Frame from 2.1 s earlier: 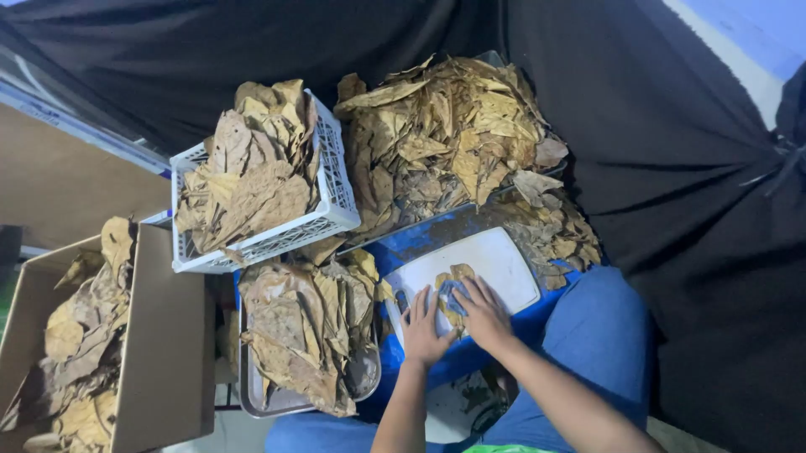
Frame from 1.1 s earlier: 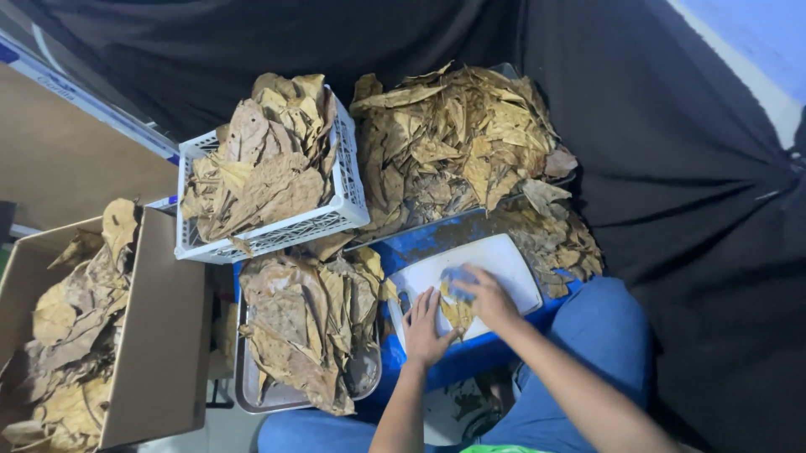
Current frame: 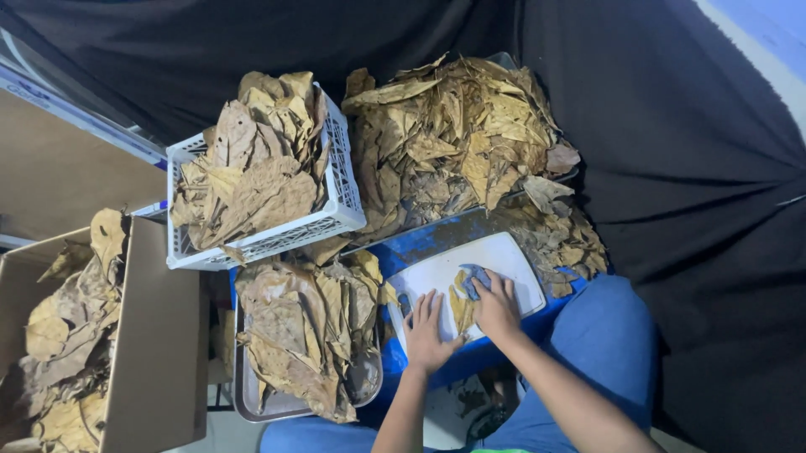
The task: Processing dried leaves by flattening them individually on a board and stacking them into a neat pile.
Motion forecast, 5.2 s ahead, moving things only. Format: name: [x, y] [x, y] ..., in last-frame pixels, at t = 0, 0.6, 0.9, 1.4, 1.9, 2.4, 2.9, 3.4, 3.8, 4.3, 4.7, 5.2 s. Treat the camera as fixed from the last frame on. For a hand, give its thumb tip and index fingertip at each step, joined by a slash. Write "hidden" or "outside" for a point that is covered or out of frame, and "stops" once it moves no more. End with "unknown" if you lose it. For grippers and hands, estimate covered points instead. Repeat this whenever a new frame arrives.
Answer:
blue-grey wiping cloth: [475, 281] [457, 288] [462, 267] [454, 276] [441, 294] [457, 260] [463, 267] [460, 288] [472, 275] [479, 276] [480, 267] [452, 307]
yellow-brown dried leaf with split tip: [462, 303] [467, 290] [458, 296] [458, 299] [470, 283] [458, 296] [460, 295] [453, 303] [455, 293] [454, 293] [456, 294] [452, 288]
left hand: [467, 339]/[443, 294] [450, 319]/[457, 307] [448, 324]/[457, 306] [442, 318]/[450, 305] [441, 316]/[434, 296] [439, 319]/[446, 308] [445, 309]/[448, 318] [448, 324]/[444, 308] [445, 325]/[444, 309] [441, 326]/[448, 308] [445, 326]/[446, 323] [450, 329]/[443, 319]
right hand: [479, 301]/[473, 280] [474, 304]/[459, 284] [467, 287]/[460, 259] [471, 291]/[449, 274] [460, 310]/[448, 288] [472, 279]/[459, 255] [478, 272]/[466, 256] [470, 295]/[459, 278] [484, 259]/[484, 250] [497, 269]/[481, 250] [487, 280]/[481, 262] [465, 313]/[459, 299]

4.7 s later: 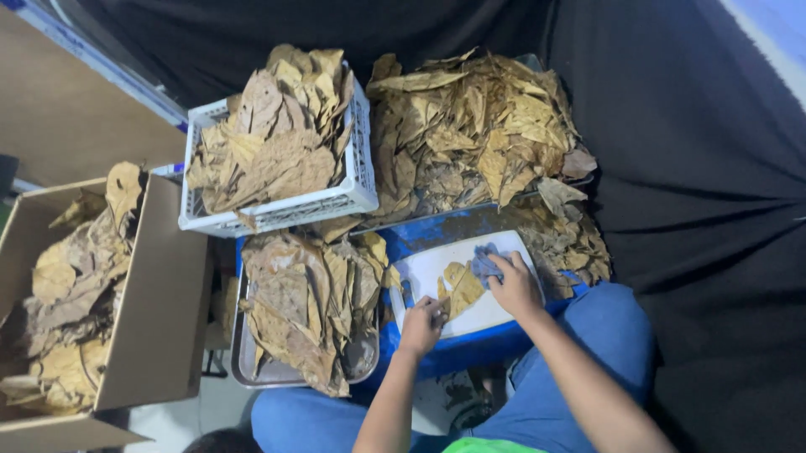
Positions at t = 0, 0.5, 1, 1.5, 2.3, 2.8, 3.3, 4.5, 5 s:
blue-grey wiping cloth: [487, 264] [454, 300] [462, 261] [444, 297] [472, 247] [492, 247] [480, 251] [451, 279] [447, 255]
left hand: [446, 318]/[446, 315] [450, 321]/[444, 311] [455, 322]/[450, 305] [452, 319]/[437, 287] [457, 324]/[433, 285] [457, 314]/[438, 304] [450, 310]/[450, 304] [455, 320]/[441, 299] [458, 322]/[444, 293]
right hand: [493, 277]/[488, 259] [466, 308]/[462, 294] [476, 271]/[469, 250] [449, 315]/[446, 297] [473, 255]/[480, 234] [461, 286]/[434, 272] [487, 272]/[461, 236] [459, 317]/[448, 278] [460, 270]/[437, 257]

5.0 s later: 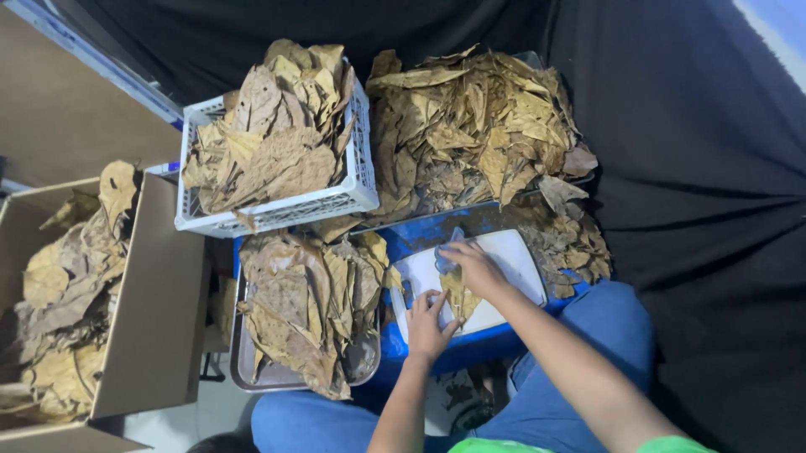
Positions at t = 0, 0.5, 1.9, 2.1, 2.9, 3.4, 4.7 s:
blue-grey wiping cloth: [450, 254] [455, 299] [456, 298] [457, 287] [471, 248] [451, 293] [450, 292]
yellow-brown dried leaf with split tip: [460, 292] [460, 279] [454, 276] [453, 275] [452, 282] [454, 273] [453, 272]
right hand: [464, 269]/[440, 256] [473, 324]/[448, 307] [455, 319]/[452, 304] [454, 309]/[453, 285] [478, 263]/[468, 244] [456, 314]/[453, 294] [455, 317]/[453, 302]

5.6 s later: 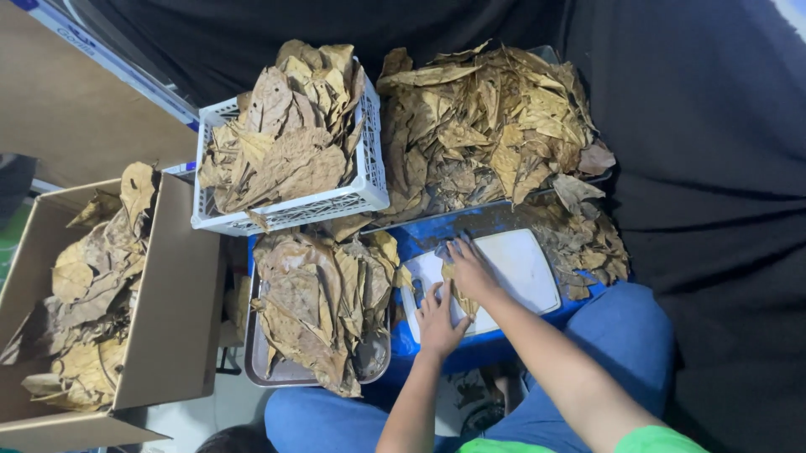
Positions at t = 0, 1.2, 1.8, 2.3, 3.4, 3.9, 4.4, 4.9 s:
blue-grey wiping cloth: [455, 248] [457, 268] [472, 251] [470, 297] [469, 242] [467, 296] [463, 286] [465, 251]
yellow-brown dried leaf with split tip: [461, 286] [469, 294] [469, 287] [470, 277] [468, 289] [471, 273] [469, 272] [467, 288]
right hand: [452, 267]/[447, 242] [475, 293]/[454, 270] [482, 260]/[473, 243] [467, 316]/[469, 296] [468, 256]/[468, 243] [467, 327]/[456, 308] [469, 304]/[456, 288] [466, 269]/[457, 249]

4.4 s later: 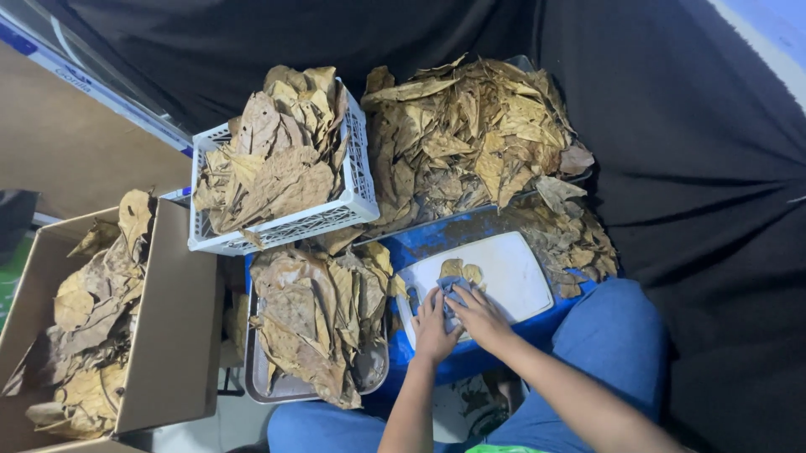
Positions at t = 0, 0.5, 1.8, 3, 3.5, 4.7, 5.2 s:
blue-grey wiping cloth: [455, 294] [455, 260] [475, 263] [499, 255] [496, 249] [471, 267] [465, 259]
left hand: [464, 325]/[443, 289] [467, 327]/[443, 286] [465, 325]/[446, 287] [460, 325]/[462, 308] [475, 324]/[463, 303] [471, 322]/[467, 314] [469, 320]/[463, 308]
right hand: [461, 312]/[448, 296] [458, 277]/[448, 259] [477, 280]/[471, 264] [475, 304]/[470, 299] [508, 270]/[483, 257] [467, 287]/[459, 267] [470, 270]/[455, 258]

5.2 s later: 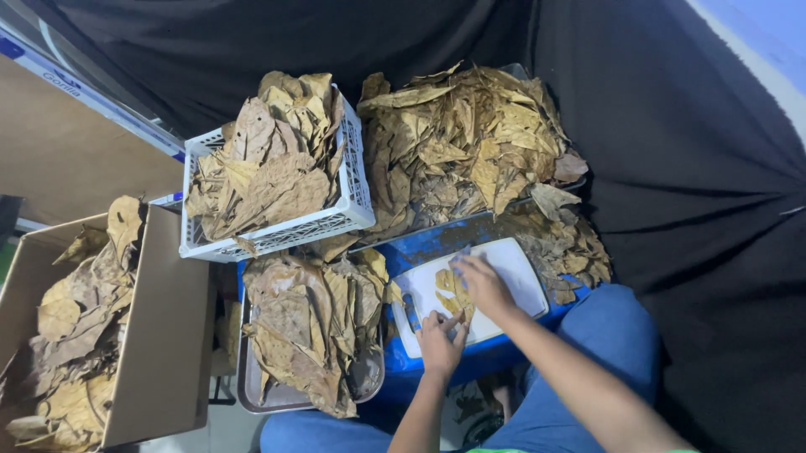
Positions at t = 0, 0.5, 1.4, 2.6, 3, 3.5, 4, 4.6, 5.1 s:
blue-grey wiping cloth: [462, 264] [453, 304] [489, 257] stops
yellow-brown dried leaf with split tip: [455, 293] [460, 284] [451, 285] [333, 270] [292, 283] [285, 292] stops
crinkled yellow dried leaf: [521, 127] [521, 127] [521, 127] [521, 127] [521, 127] [521, 127] [522, 133] [507, 110] [451, 289]
left hand: [466, 325]/[459, 313] [465, 330]/[435, 297] [446, 318]/[411, 296] [444, 314]/[437, 297] [446, 318]/[438, 305] [452, 322]/[438, 294] [452, 322]/[438, 290] [451, 322]/[438, 291] [436, 320]/[434, 304]
right hand: [467, 275]/[451, 263] [458, 312]/[442, 300] [469, 326]/[461, 306] [363, 302]/[351, 288] [325, 316]/[305, 299] [400, 239]/[383, 231] [539, 166]/[537, 139] [536, 142]/[526, 114] [462, 339]/[459, 300]

